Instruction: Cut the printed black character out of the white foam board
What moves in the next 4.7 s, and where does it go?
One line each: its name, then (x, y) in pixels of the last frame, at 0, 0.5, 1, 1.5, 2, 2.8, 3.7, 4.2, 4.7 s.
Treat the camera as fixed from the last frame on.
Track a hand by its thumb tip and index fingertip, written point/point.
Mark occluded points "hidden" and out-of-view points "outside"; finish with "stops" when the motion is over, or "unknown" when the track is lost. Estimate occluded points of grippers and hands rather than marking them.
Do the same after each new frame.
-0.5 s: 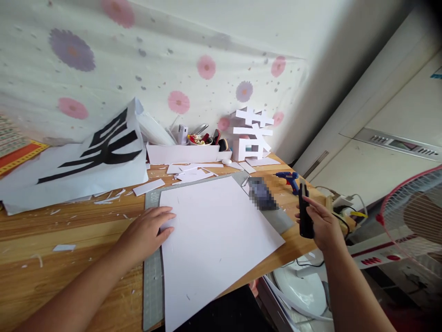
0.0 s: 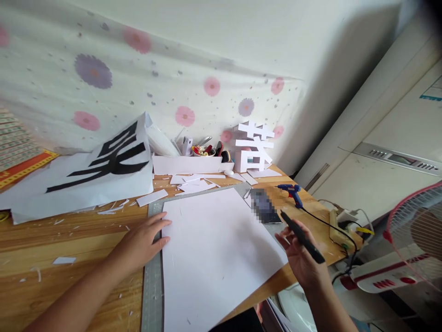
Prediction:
white foam board sheet: (215, 251) (203, 246) (202, 253) (197, 247) (198, 247) (200, 259) (215, 256) stops
black utility knife: (303, 237) (270, 259) (285, 268) (289, 262) (305, 272) (297, 301) hidden hidden (285, 308)
pile of white foam scraps: (193, 184) (193, 184) (193, 184) (193, 184) (193, 184) (193, 184) (203, 182) (179, 181) (88, 232)
left hand: (166, 237)/(170, 225) (161, 232)/(166, 226) (166, 234)/(166, 226) (174, 245)/(174, 226) (154, 223)/(157, 218) (162, 230)/(163, 226) (211, 192)/(212, 184) (200, 186)/(199, 179) (156, 198)/(157, 190)
right hand: (297, 240)/(293, 223) (260, 260)/(266, 238) (265, 259)/(275, 250) (278, 258)/(277, 233) (278, 250)/(283, 248) (266, 285)/(267, 259) unknown

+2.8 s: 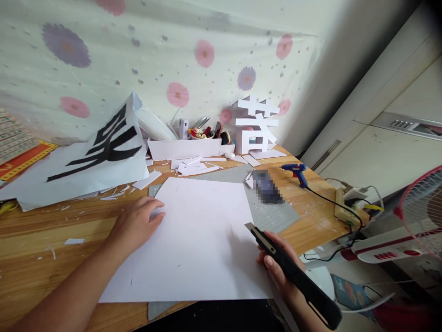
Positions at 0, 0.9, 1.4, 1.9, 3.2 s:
white foam board sheet: (199, 236) (214, 233) (214, 233) (214, 233) hidden
black utility knife: (291, 273) hidden hidden (275, 273) (252, 266)
pile of white foam scraps: (195, 166) (200, 164) (176, 165) (85, 217) (113, 200)
left hand: (161, 211)/(163, 208) (209, 174)/(210, 166) (199, 169)/(198, 162) (155, 183)/(155, 174) unknown

